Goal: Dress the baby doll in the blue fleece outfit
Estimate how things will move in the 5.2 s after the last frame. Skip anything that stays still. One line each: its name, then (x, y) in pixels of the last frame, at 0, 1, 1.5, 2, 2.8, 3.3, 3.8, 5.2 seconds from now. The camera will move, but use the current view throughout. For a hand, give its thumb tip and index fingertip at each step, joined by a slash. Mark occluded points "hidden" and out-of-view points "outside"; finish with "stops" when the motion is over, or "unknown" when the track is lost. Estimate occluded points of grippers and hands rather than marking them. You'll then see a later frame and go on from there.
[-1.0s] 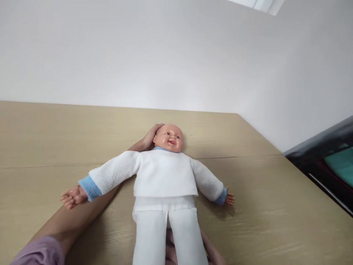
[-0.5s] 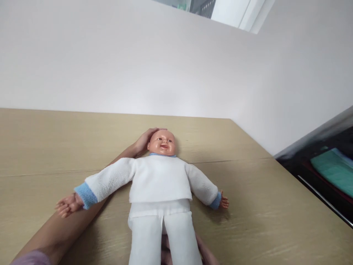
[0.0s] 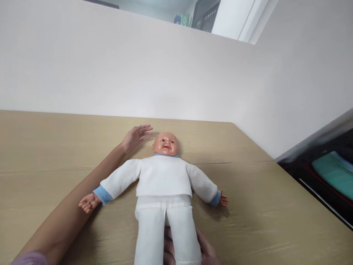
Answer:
baby doll in white clothes: (164, 194) (165, 203) stops
left hand: (143, 127)/(150, 127) (122, 159)/(128, 158) unknown
right hand: (189, 218)/(160, 228) (216, 261)/(191, 243) unknown

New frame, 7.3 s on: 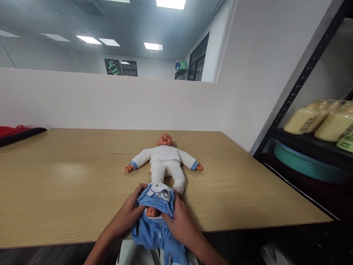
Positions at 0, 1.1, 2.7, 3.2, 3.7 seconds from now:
blue fleece overalls: (158, 221) (162, 203) (176, 208) (173, 215) (179, 217)

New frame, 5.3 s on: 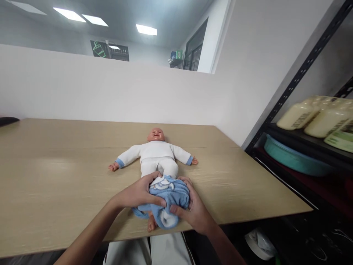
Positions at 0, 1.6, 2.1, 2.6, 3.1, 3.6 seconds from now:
blue fleece overalls: (168, 200) (164, 177) (156, 181) (158, 175) (156, 172) (156, 164)
left hand: (167, 205)/(167, 183) (155, 172)/(160, 167) (112, 152)/(119, 149) (142, 161)/(140, 165) unknown
right hand: (172, 204)/(176, 180) (172, 167)/(172, 164) (164, 164)/(165, 163) (167, 167)/(167, 165) (166, 164)/(168, 163) (168, 156)/(168, 160)

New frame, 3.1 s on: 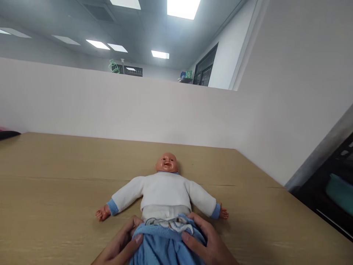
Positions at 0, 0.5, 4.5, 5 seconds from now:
baby doll in white clothes: (166, 206) (166, 206) (172, 216) (162, 221)
blue fleece overalls: (167, 244) (166, 227) (173, 242) (169, 249)
right hand: (184, 233)/(184, 219) (186, 211)/(185, 214) unknown

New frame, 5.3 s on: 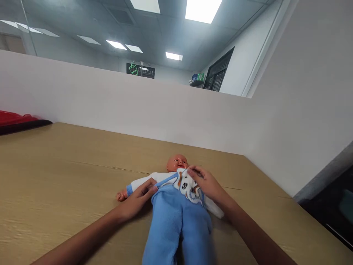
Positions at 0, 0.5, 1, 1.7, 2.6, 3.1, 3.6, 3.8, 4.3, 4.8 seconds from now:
baby doll in white clothes: (180, 202) (175, 194) (176, 199) (171, 203) (172, 201) (171, 202) (169, 195) stops
blue fleece overalls: (180, 219) (176, 212) (176, 212) (170, 216) (171, 217) (169, 222) (166, 215) (167, 214) (167, 214) (165, 216)
left hand: (159, 188)/(157, 195) (154, 187)/(153, 185) (153, 191)/(152, 192) (144, 162)/(143, 169) (147, 185)/(140, 196) (144, 198)/(140, 183) (131, 197)/(131, 191) (131, 188)/(125, 190) (131, 190)/(139, 181) (123, 192)/(119, 190)
right hand: (185, 172)/(183, 176) (156, 174)/(153, 171) (145, 180)/(143, 178) (153, 189)/(146, 189) (145, 181)/(147, 183) (144, 180)/(143, 179) (163, 166)/(162, 164) (172, 166)/(168, 166) (157, 171)/(154, 170) (167, 168)/(166, 170)

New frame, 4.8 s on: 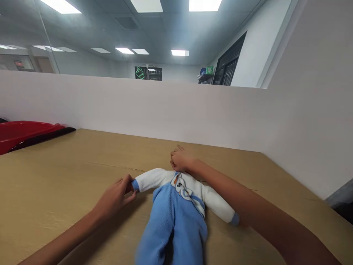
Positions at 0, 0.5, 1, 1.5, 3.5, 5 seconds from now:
baby doll in white clothes: (179, 196) (178, 196) (177, 199) (181, 203) (178, 195) (185, 198)
blue fleece overalls: (175, 215) (174, 219) (174, 219) (173, 223) (177, 213) (185, 214)
left hand: (135, 191)/(131, 189) (141, 189)/(137, 189) (149, 186)/(149, 179) (196, 199)/(198, 200) (193, 171)/(194, 173) (167, 188)/(165, 192)
right hand: (175, 168)/(174, 170) (193, 191)/(190, 188) (231, 225)/(229, 205) (226, 217)/(231, 203) (195, 170)/(191, 176) (203, 195)/(201, 198)

